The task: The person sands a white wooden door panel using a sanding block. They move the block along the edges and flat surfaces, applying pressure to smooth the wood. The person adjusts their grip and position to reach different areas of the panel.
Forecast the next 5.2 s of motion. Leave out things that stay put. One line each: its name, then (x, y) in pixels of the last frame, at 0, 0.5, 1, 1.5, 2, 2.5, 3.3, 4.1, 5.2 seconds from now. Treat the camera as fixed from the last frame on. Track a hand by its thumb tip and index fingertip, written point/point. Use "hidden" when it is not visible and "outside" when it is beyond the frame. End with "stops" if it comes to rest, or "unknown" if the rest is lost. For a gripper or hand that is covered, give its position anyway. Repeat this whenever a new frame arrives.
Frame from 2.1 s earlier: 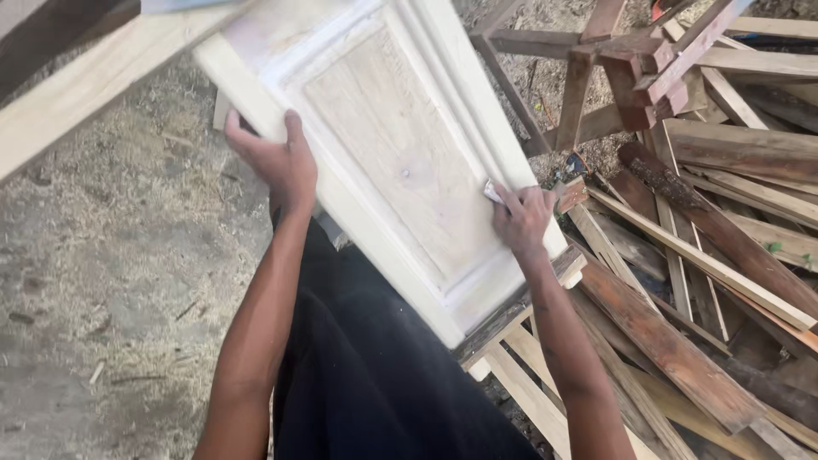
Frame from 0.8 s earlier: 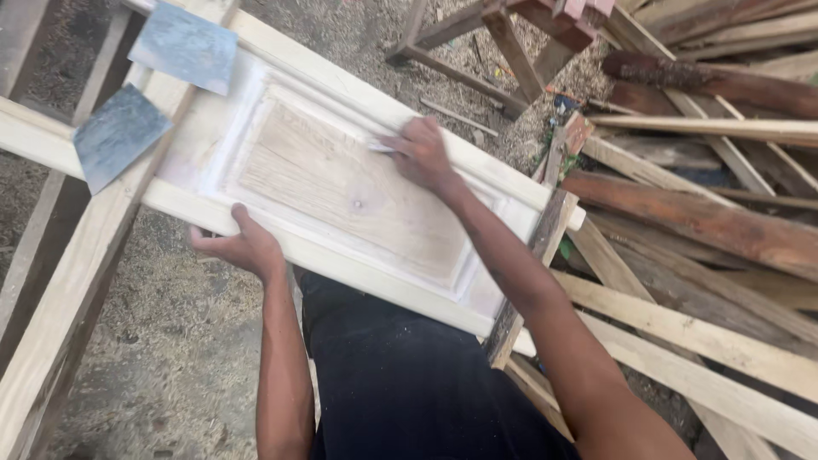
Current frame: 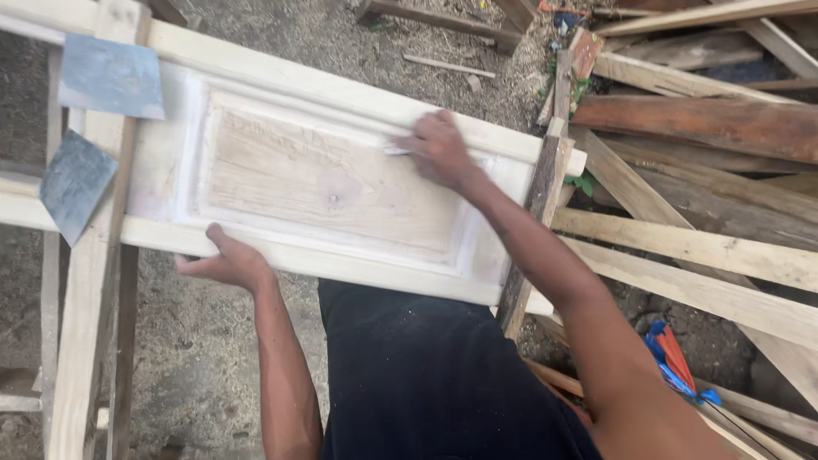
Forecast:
folded sandpaper sanding block: (399, 149) (216, 137) (430, 212) (488, 268) (475, 232) (462, 228) (444, 251) (447, 283) (423, 278)
left hand: (214, 228)/(180, 242) (207, 226)/(179, 247) (359, 204)/(351, 187) (475, 211)/(481, 176) (421, 189)/(428, 161) (417, 186)/(422, 162) (430, 249)/(430, 245) (455, 280)/(451, 272) (435, 273)/(423, 263)
right hand: (409, 149)/(393, 144) (237, 147)/(227, 141) (419, 220)/(417, 215) (495, 249)/(494, 249) (470, 227)/(477, 230) (464, 216)/(469, 224) (458, 295)/(461, 293) (492, 302)/(480, 304) (491, 300)/(482, 303)

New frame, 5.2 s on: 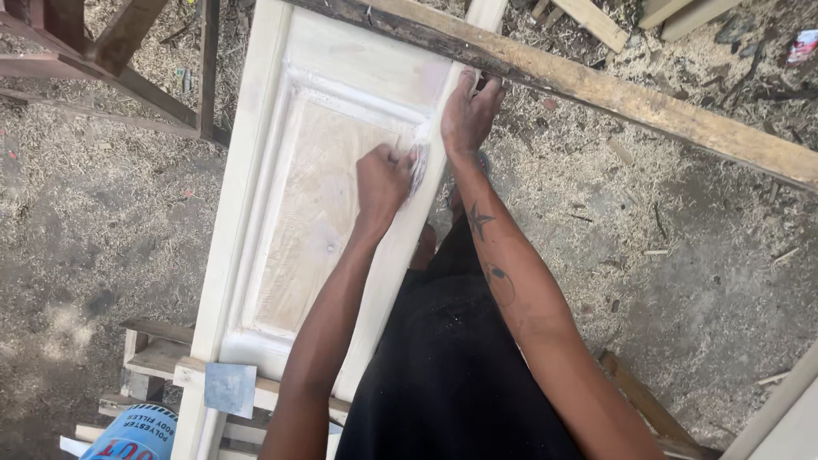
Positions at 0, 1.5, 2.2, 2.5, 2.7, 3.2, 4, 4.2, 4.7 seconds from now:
folded sandpaper sanding block: (417, 169) (425, 153) (419, 160) (378, 284) (405, 192) (372, 279) (385, 262) (413, 165) (376, 272)
left hand: (413, 154)/(399, 167) (415, 139)/(404, 150) (414, 146)/(398, 156) (377, 263)/(367, 271) (400, 181)/(389, 193) (369, 259)/(362, 268) (376, 243)/(370, 252) (404, 152)/(394, 165) (374, 249)/(366, 262)
right hand: (469, 71)/(478, 78) (471, 71)/(481, 77) (474, 70)/(494, 70) (473, 78)/(491, 78) (476, 70)/(489, 68) (479, 62)/(487, 59) (480, 64)/(489, 70) (473, 63)/(491, 64) (475, 69)/(477, 79)

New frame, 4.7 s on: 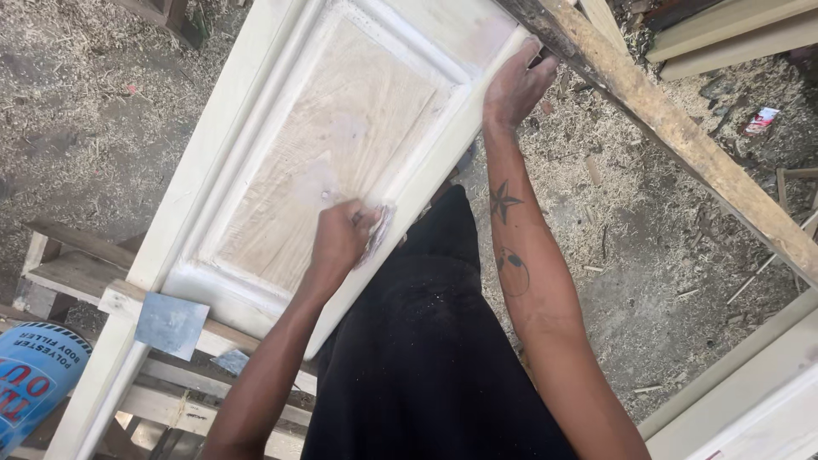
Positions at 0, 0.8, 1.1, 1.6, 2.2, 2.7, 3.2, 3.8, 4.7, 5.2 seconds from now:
folded sandpaper sanding block: (377, 230) (364, 236) (454, 115) (330, 283) (370, 239) (359, 262) (322, 246) (362, 242) (354, 240) (359, 248)
left hand: (382, 205)/(368, 216) (370, 218)/(357, 226) (440, 110)/(433, 114) (337, 265)/(325, 283) (371, 230)/(360, 234) (363, 278)/(350, 256) (303, 253)/(329, 231) (354, 255)/(347, 237) (347, 248)/(346, 242) (360, 257)/(354, 252)
right hand: (537, 38)/(529, 50) (545, 33)/(545, 35) (547, 28)/(554, 32) (548, 30)/(551, 27) (548, 30)/(560, 33) (545, 31)/(543, 27) (544, 37)/(547, 34) (544, 33)/(541, 31) (535, 36)/(551, 38) (535, 35)/(552, 33)

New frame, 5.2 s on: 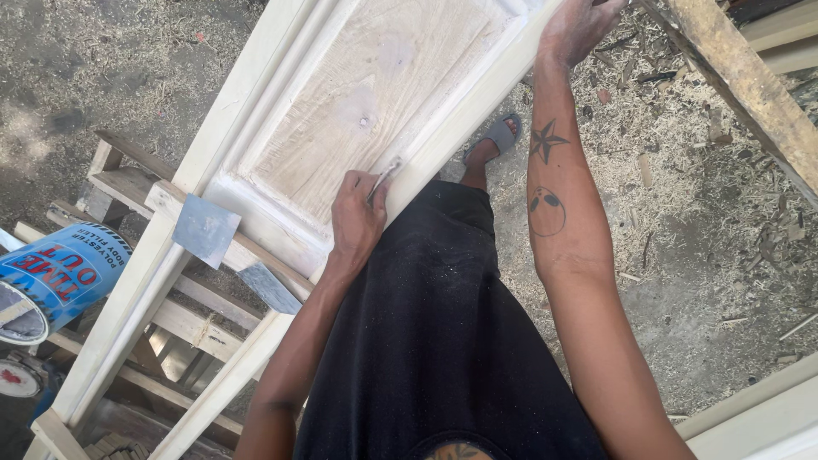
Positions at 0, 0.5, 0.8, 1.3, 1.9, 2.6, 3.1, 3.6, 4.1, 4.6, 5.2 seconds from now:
folded sandpaper sanding block: (385, 176) (398, 171) (416, 157) (492, 63) (484, 66) (499, 60) (416, 147) (414, 156) (450, 102) (476, 66) (353, 214)
left hand: (384, 185)/(379, 179) (390, 196)/(387, 167) (421, 180)/(409, 149) (494, 113)/(492, 54) (508, 128)/(494, 55) (498, 98)/(505, 40) (439, 160)/(431, 129) (446, 160)/(437, 133) (473, 115)/(468, 89) (495, 82)/(489, 53) (380, 222)/(368, 198)

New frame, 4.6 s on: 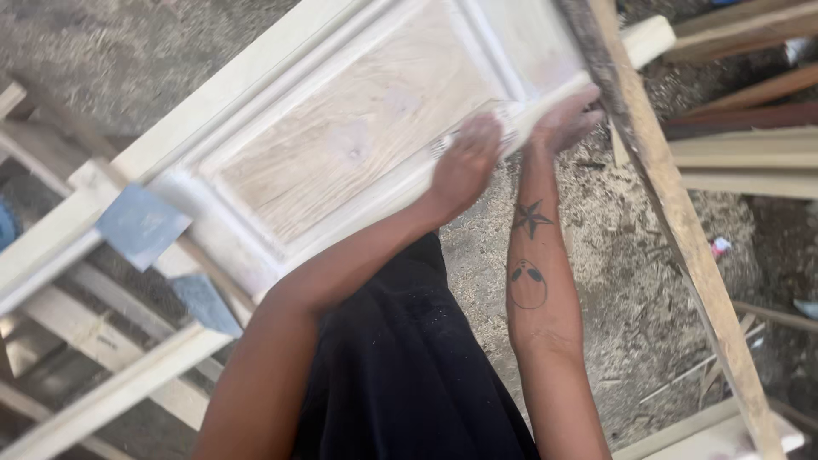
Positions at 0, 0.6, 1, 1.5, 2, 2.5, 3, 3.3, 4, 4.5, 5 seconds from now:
folded sandpaper sanding block: (477, 130) (321, 235) (434, 169) (345, 209) (352, 211) (499, 115) (369, 200) (481, 117) (491, 128) (511, 127) (446, 167)
left hand: (490, 150)/(491, 123) (347, 250)/(341, 224) (445, 183)/(454, 161) (343, 218)/(344, 215) (354, 217)/(351, 215) (482, 123)/(482, 124) (371, 205)/(374, 206) (482, 131)/(488, 130) (482, 154)/(482, 136) (501, 153)/(508, 129) (443, 190)/(451, 168)
right hand: (602, 88)/(599, 94) (605, 88)/(598, 87) (609, 88)/(607, 96) (608, 83)/(607, 92) (605, 89)/(599, 89) (606, 87)/(595, 90) (600, 89)/(590, 89) (608, 83)/(600, 92) (590, 90)/(585, 103) stops

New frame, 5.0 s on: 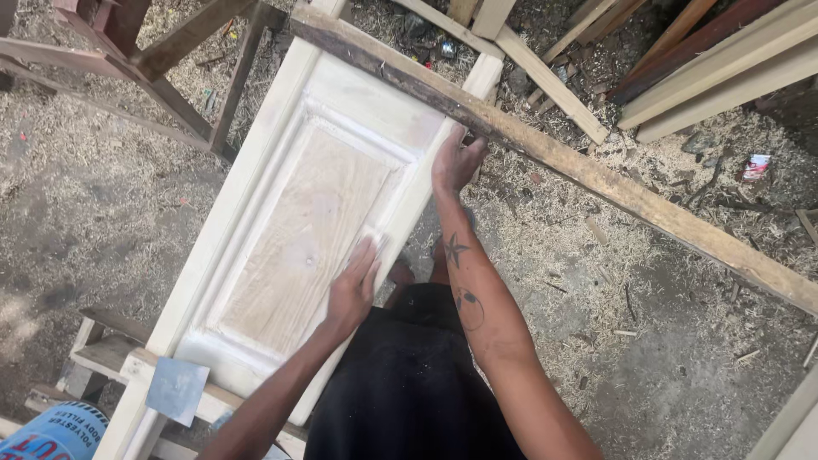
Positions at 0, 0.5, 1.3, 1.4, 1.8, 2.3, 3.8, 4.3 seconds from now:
folded sandpaper sanding block: (369, 244) (348, 275) (324, 317) (316, 327) (405, 172) (334, 313) (358, 275) (360, 270)
left hand: (376, 263)/(375, 243) (348, 298)/(349, 279) (326, 336)/(324, 316) (319, 345)/(316, 325) (411, 201)/(410, 183) (339, 331)/(340, 310) (359, 288)/(354, 281) (365, 274)/(351, 260)

